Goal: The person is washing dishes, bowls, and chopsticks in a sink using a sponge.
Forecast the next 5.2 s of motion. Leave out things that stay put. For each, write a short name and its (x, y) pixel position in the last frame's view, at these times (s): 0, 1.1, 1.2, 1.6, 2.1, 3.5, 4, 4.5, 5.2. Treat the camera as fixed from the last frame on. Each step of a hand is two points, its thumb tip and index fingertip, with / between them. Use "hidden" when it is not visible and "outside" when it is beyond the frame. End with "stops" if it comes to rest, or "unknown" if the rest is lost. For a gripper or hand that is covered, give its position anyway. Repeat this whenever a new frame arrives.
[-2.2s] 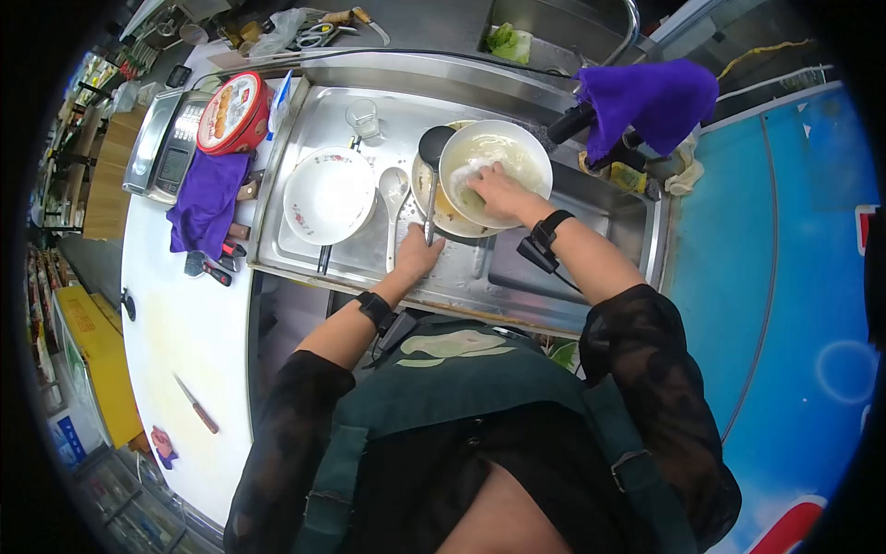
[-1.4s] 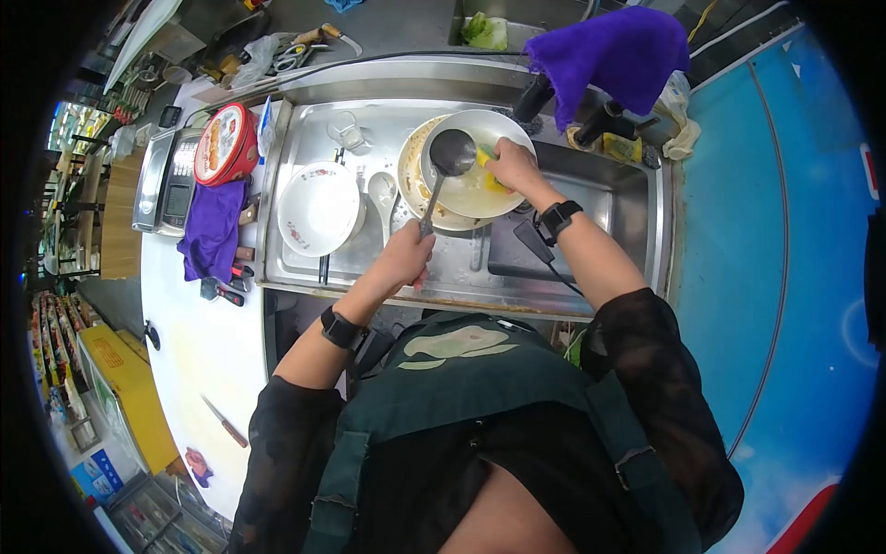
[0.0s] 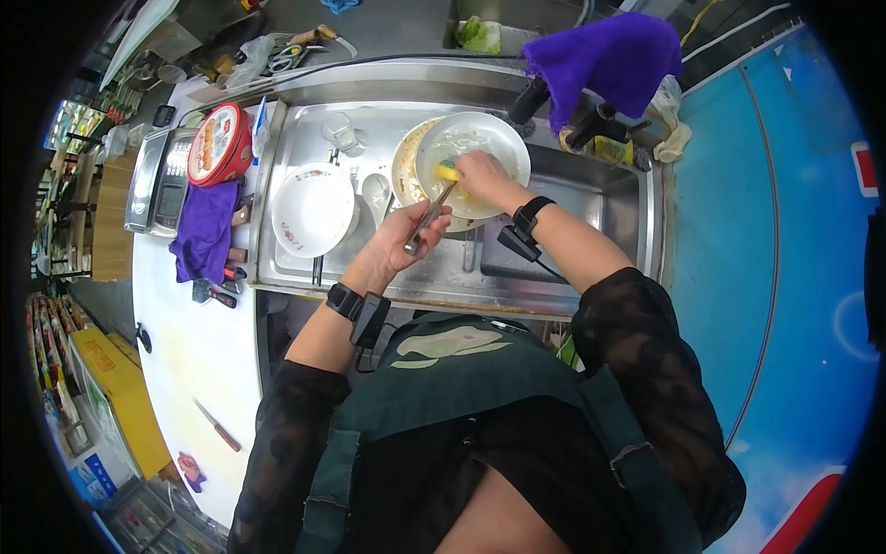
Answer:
yellow and green sponge: (450, 173) (472, 183) (463, 176) (449, 161) (462, 147) (476, 166) (458, 150) (443, 169) (455, 143)
left hand: (424, 198)/(449, 209) (426, 186)/(451, 195) (435, 185)/(458, 193) (431, 217)/(447, 216) (440, 230)/(448, 224) (431, 236)/(436, 227) (431, 237)/(440, 229) (428, 246)/(436, 238) (426, 236)/(437, 227)
right hand: (462, 177)/(462, 174) (475, 181)/(476, 175) (471, 175)/(471, 168) (456, 176)/(453, 170) (459, 159)/(461, 156) (480, 164)/(480, 162) (466, 157)/(472, 146) (454, 163)/(446, 153) (464, 143)/(463, 134)

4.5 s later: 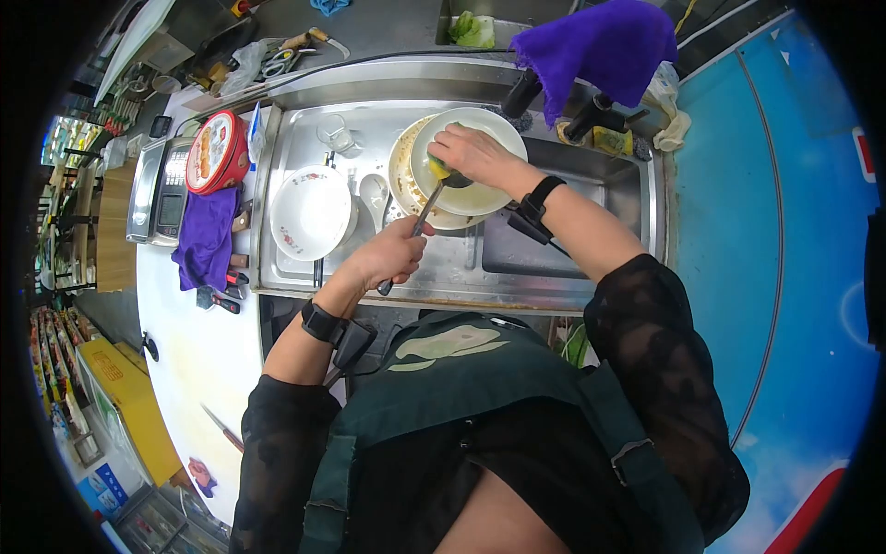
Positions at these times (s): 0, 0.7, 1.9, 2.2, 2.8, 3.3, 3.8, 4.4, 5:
metal ladle: (432, 199) (427, 192) (446, 183) (439, 175) (441, 189) (441, 184) (421, 184) (429, 200) (417, 204)
yellow and green sponge: (439, 166) (451, 140) (467, 152) (451, 165) (455, 170) (451, 152) (478, 169) (441, 169) (472, 150)
left hand: (426, 245)/(434, 236) (423, 235)/(435, 225) (452, 237)/(461, 218) (441, 226)/(452, 208) (442, 219)/(452, 213) (436, 221)/(449, 213) (415, 230)/(415, 225) (429, 228)/(434, 224) (407, 251)/(412, 243)
right hand: (450, 160)/(441, 151) (459, 139)/(458, 130) (467, 154)/(464, 154) (458, 158)/(457, 159) (460, 173)/(459, 162) (458, 159)/(459, 146) (486, 171)/(480, 156) (455, 170)/(448, 171) (477, 160)/(473, 159)

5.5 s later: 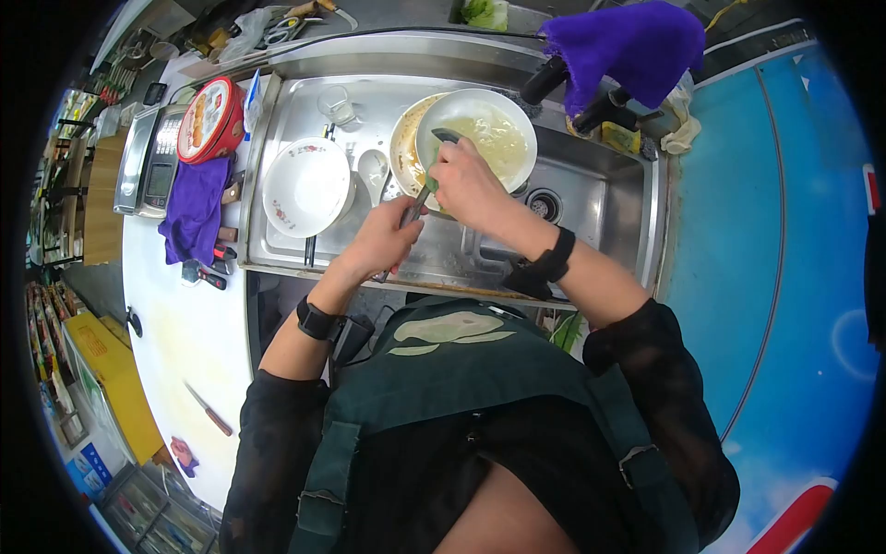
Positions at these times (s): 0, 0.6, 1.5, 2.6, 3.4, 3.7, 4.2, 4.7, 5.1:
metal ladle: (422, 195) (417, 189) (438, 192) (421, 181) (425, 214) (325, 171) (254, 177) (281, 149) (283, 147)
yellow and green sponge: (431, 183) (472, 140) (462, 123) (477, 136) (480, 153) (473, 163) (475, 152) (471, 138) (455, 170)
left hand: (420, 226)/(425, 216) (396, 243)/(402, 233) (408, 244)/(409, 232) (400, 240)/(412, 239) (390, 256)/(388, 243) (313, 238)/(319, 224) (256, 199)/(266, 192) (282, 216)/(283, 200) (339, 233)/(339, 219)
right hand: (444, 184)/(436, 175) (485, 149)/(478, 148) (460, 118)/(454, 120) (475, 133)/(480, 128) (475, 147)/(479, 139) (471, 160)/(475, 152) (477, 157)/(480, 141) (472, 167)/(463, 143) (452, 178)/(453, 159)

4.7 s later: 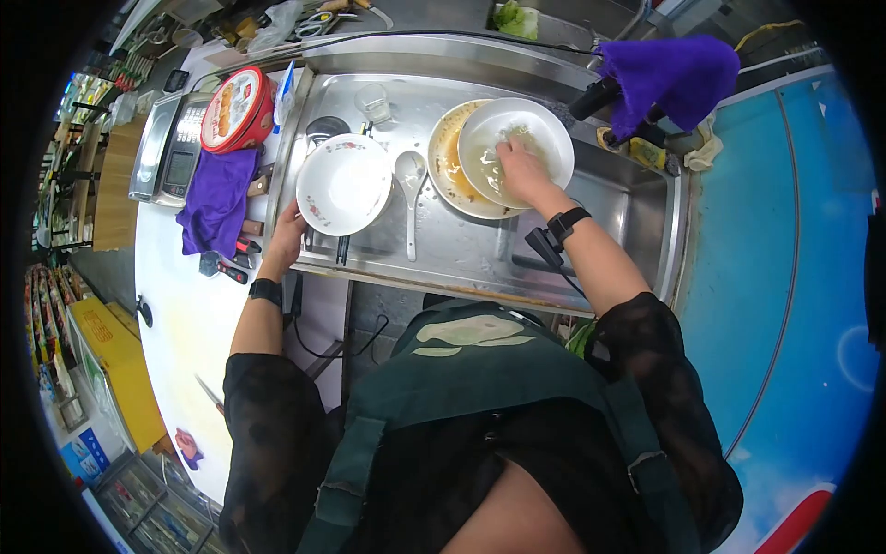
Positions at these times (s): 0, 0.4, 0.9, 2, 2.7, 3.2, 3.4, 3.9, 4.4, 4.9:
yellow and green sponge: (509, 147) (494, 177) (531, 180) (499, 193) (468, 161) (517, 192) (524, 201) (545, 222) (541, 232) (493, 249)
large plain white bowl: (515, 152) (515, 152) (516, 155) (514, 154) (512, 155) (514, 156) (519, 166) (541, 187) (539, 191) (481, 209)
left hand: (313, 212)/(314, 197) (381, 234)/(380, 219) (493, 189)/(477, 160) (490, 189)/(470, 159) (489, 195)/(471, 156) (488, 196)/(471, 153) (489, 205)/(478, 165) (507, 221)/(513, 199) (506, 229)/(505, 191) (441, 252)/(432, 202)
right hand: (509, 175)/(501, 151) (491, 185)/(492, 166) (539, 185)/(539, 182) (511, 203)/(504, 195) (479, 172)/(470, 156) (532, 221)/(524, 195) (547, 219)/(542, 213) (566, 242)/(567, 233) (569, 250)/(566, 244) (563, 183)/(560, 183)

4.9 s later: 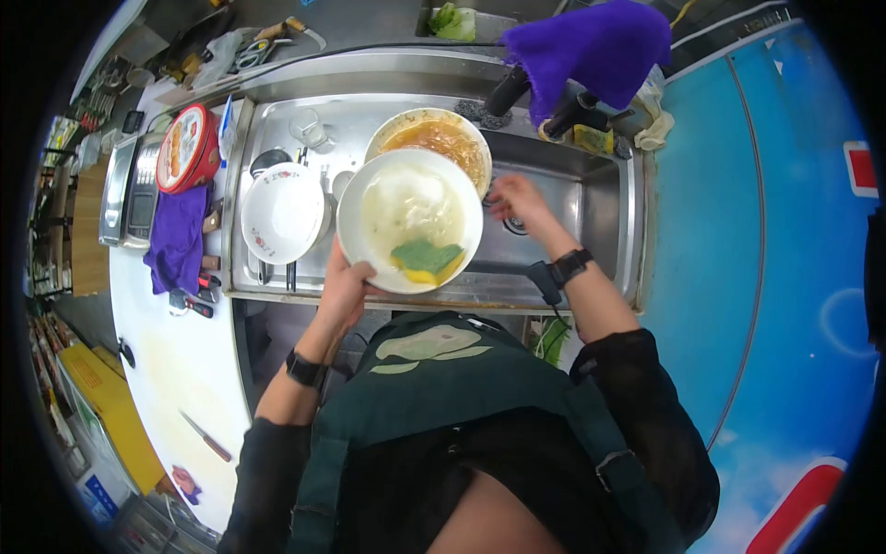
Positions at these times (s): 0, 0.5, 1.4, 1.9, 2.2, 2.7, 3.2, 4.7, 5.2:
yellow and green sponge: (426, 260) (406, 285) (448, 274) (432, 276) (418, 263) (412, 232) (390, 209) (367, 164) (441, 169)
large plain white bowl: (410, 222) (383, 250) (435, 233) (421, 234) (406, 218) (404, 192) (409, 172) (398, 129) (353, 138)
sauce-stained deep plate: (429, 157) (451, 176) (598, 222) (529, 208) (468, 186) (443, 170) stops
left hand: (373, 269)/(362, 221) (352, 306)/(340, 262) (393, 277)/(390, 237) (375, 279)/(370, 231) (357, 264)/(351, 210) (364, 229)/(358, 179) (369, 186)/(366, 146) (341, 136)/(353, 85) (299, 171)/(299, 127)
right hand: (498, 182)/(497, 182) (488, 213)/(484, 201) (627, 237)/(631, 233) (571, 241)/(566, 235) (499, 220)/(494, 212) (474, 202)/(471, 197) (392, 225)/(388, 203) (380, 177)/(366, 149) (453, 180)/(447, 164)

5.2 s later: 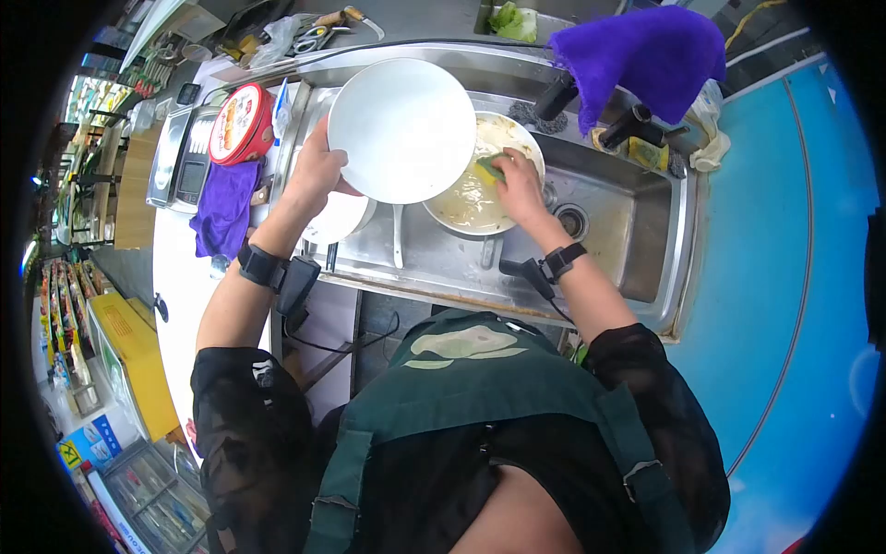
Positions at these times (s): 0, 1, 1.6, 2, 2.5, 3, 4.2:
yellow and green sponge: (490, 169) (464, 182) (422, 181) (431, 127) (460, 153) (485, 178) hidden
large plain white bowl: (401, 130) (439, 145) (439, 146) (443, 176) (461, 188) (440, 147) (456, 166)
left hand: (346, 157)/(349, 115) (419, 200)/(438, 191) (425, 208)/(442, 200) (427, 219)/(447, 215) (435, 238)/(455, 252) (434, 192)/(439, 186) (428, 222)/(418, 190)
right hand: (501, 181)/(497, 164) (455, 233)/(433, 208) (427, 216)/(414, 181) (411, 120)/(408, 108) (483, 133)/(466, 138) (496, 168)/(498, 143) (495, 158)/(476, 155)

